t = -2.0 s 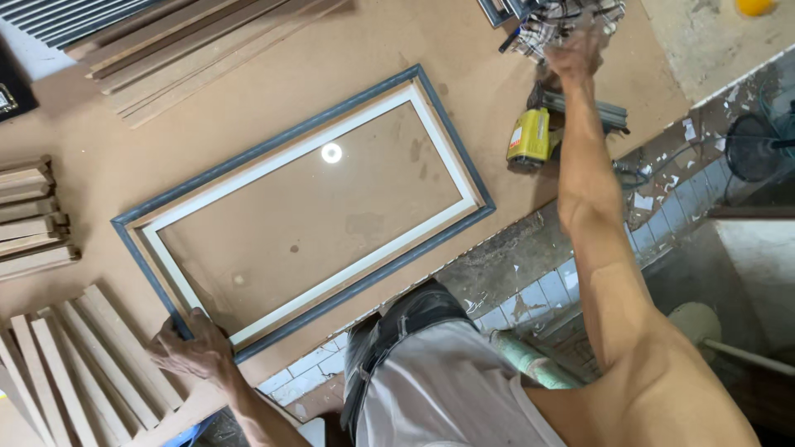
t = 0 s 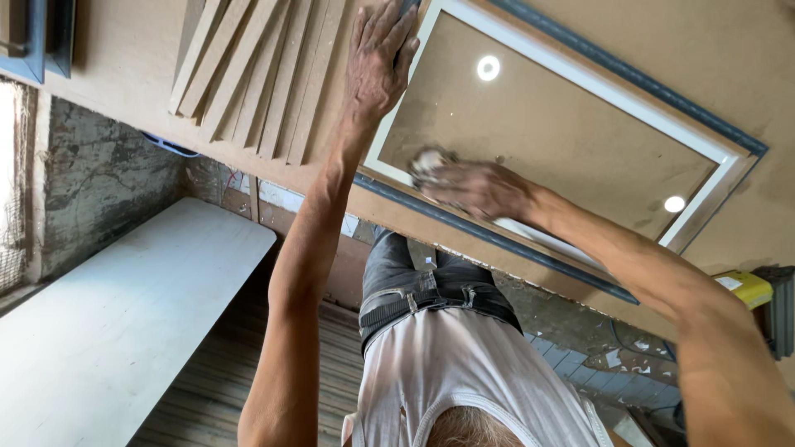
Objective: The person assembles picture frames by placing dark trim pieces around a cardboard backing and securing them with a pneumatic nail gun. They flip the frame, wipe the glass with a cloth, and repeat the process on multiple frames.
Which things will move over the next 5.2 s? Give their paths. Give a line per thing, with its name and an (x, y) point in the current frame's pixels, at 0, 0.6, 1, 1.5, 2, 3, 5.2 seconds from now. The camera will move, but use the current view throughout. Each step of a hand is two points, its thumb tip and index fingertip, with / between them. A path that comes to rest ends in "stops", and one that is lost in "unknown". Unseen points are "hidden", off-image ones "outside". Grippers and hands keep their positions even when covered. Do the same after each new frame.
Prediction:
dark-trimmed picture frame with glass: (553, 143) (551, 153) (560, 161) (538, 158) (529, 156) (534, 156) (540, 152)
plaid cloth: (435, 170) (541, 129) (529, 130) (452, 146) (596, 243) (550, 182) outside
left hand: (430, 17)/outside (428, 27)/outside (429, 26)/outside (412, 33)/(417, 7) (408, 44)/(406, 18) (406, 33)/(404, 4) outside
right hand: (443, 199)/(412, 192) (503, 141)/(553, 77) (496, 153)/(535, 78) (416, 156)/(467, 115) (572, 235)/(638, 223) (531, 184)/(532, 159) outside

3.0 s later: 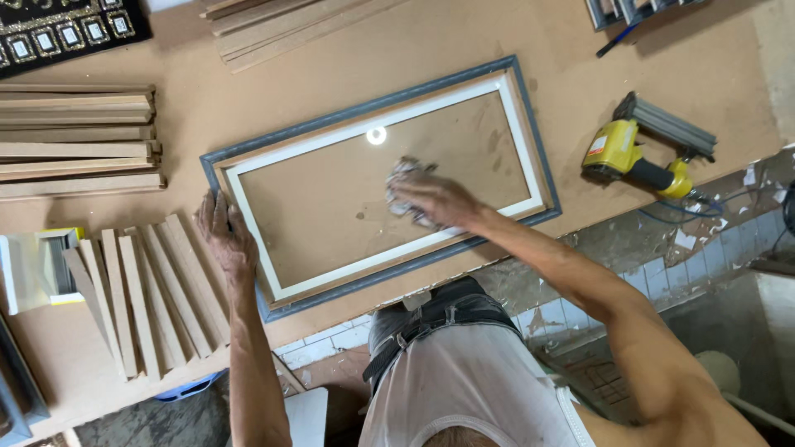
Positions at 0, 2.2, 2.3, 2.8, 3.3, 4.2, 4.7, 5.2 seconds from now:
plaid cloth: (412, 192) (581, 47) stops
brown backing board with black and gold picture: hidden (371, 25) (352, 69) (358, 150) (375, 168) (381, 194) (389, 195) (376, 191)
left hand: (231, 200)/(219, 185) (53, 83)/(50, 52) (72, 140)/(99, 118) (239, 244)/(216, 232) (262, 263)/(244, 260) (241, 177)/(216, 157) (242, 151)/(249, 137) (269, 189)/(207, 167)
right hand: (407, 203)/(388, 190) (501, 8)/outside (533, 42)/(532, 5) (528, 116)/(513, 87) (529, 152)/(527, 118) (548, 218)/(548, 185) (545, 222)/(555, 191) (530, 187)/(540, 137)

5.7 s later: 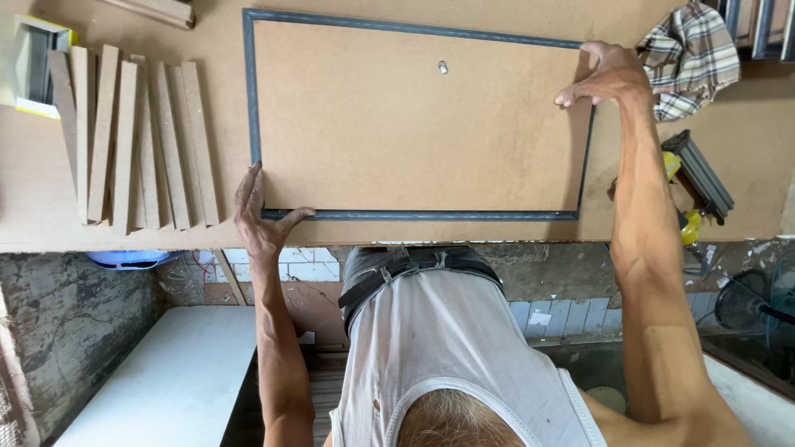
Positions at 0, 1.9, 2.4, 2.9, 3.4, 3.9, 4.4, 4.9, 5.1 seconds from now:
dark-trimmed picture frame with glass: (420, 118) (406, 139) stops
brown backing board with black and gold picture: (420, 118) (402, 147) stops
yellow pneumatic nail gun: (689, 186) (622, 240) (624, 242) (629, 216) (643, 149) (642, 154) (644, 87) (625, 74) (629, 75)
right hand: (554, 107)/(579, 41) (622, 278)/(615, 237) (628, 279)/(619, 238) (636, 254)/(632, 222) (642, 194)/(643, 155) (645, 197)/(648, 180) (626, 135)/(619, 113) (619, 121)/(615, 101) (624, 121)/(623, 105)

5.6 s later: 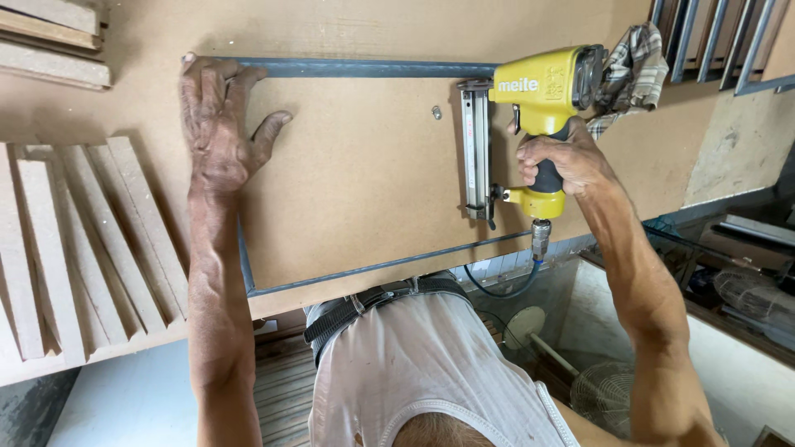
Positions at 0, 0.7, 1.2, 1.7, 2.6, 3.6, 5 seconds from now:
yellow pneumatic nail gun: (534, 118) (521, 115) (400, 90) (397, 86) (308, 121) (345, 211) (401, 255)
left hand: (291, 120)/(259, 78) (300, 121)/(271, 78) (302, 111)/(264, 60) (310, 108)/(276, 55) (289, 176)/(244, 143) (292, 244)/(259, 227) (289, 258)/(285, 241)
right hand: (527, 156)/(519, 131) (508, 153)/(503, 130) (400, 142)/(388, 112) (397, 135)/(388, 110) (333, 171)/(310, 138) (366, 254)/(343, 222) (410, 289)/(401, 273)

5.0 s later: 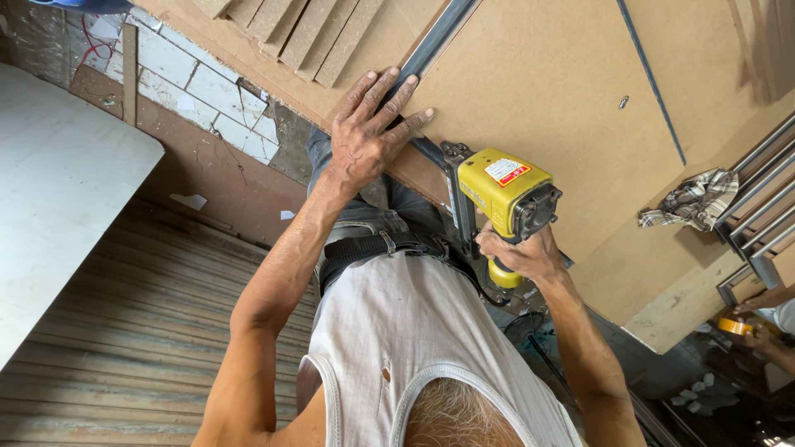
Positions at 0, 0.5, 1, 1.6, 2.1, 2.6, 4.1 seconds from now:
yellow pneumatic nail gun: (501, 205) (522, 251) (501, 258) (501, 267) (492, 252) (520, 276) (593, 256)
left hand: (412, 132)/(431, 113) (435, 152)/(463, 145) (464, 194)/(489, 179) (461, 190)/(484, 179) (461, 188)/(484, 174) (469, 194)/(489, 175) (454, 104)/(456, 42)
right hand: (484, 238)/(486, 219) (512, 276)/(515, 252) (500, 286)/(502, 283) (498, 290)/(501, 280) (493, 279)/(495, 267) (512, 300)/(517, 284) (609, 259)/(626, 256)

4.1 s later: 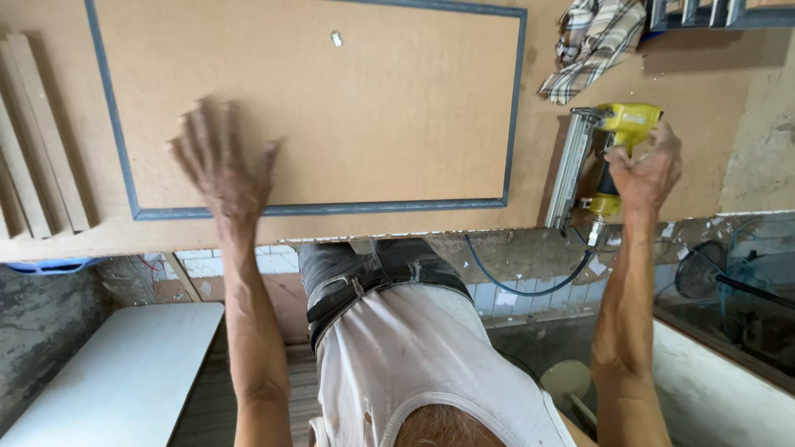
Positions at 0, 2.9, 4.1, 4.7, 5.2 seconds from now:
dark-trimmed picture frame with glass: (317, 106) outside hidden hidden hidden
brown backing board with black and gold picture: (317, 106) outside hidden hidden hidden
yellow pneumatic nail gun: (609, 155) (593, 137) stops
dark-trimmed picture frame with glass: hidden outside outside outside (116, 42)
left hand: (276, 146)/(222, 108) (253, 122)/(226, 84) outside outside (106, 135)/(161, 41)
right hand: (606, 150)/(625, 131) outside outside outside unknown

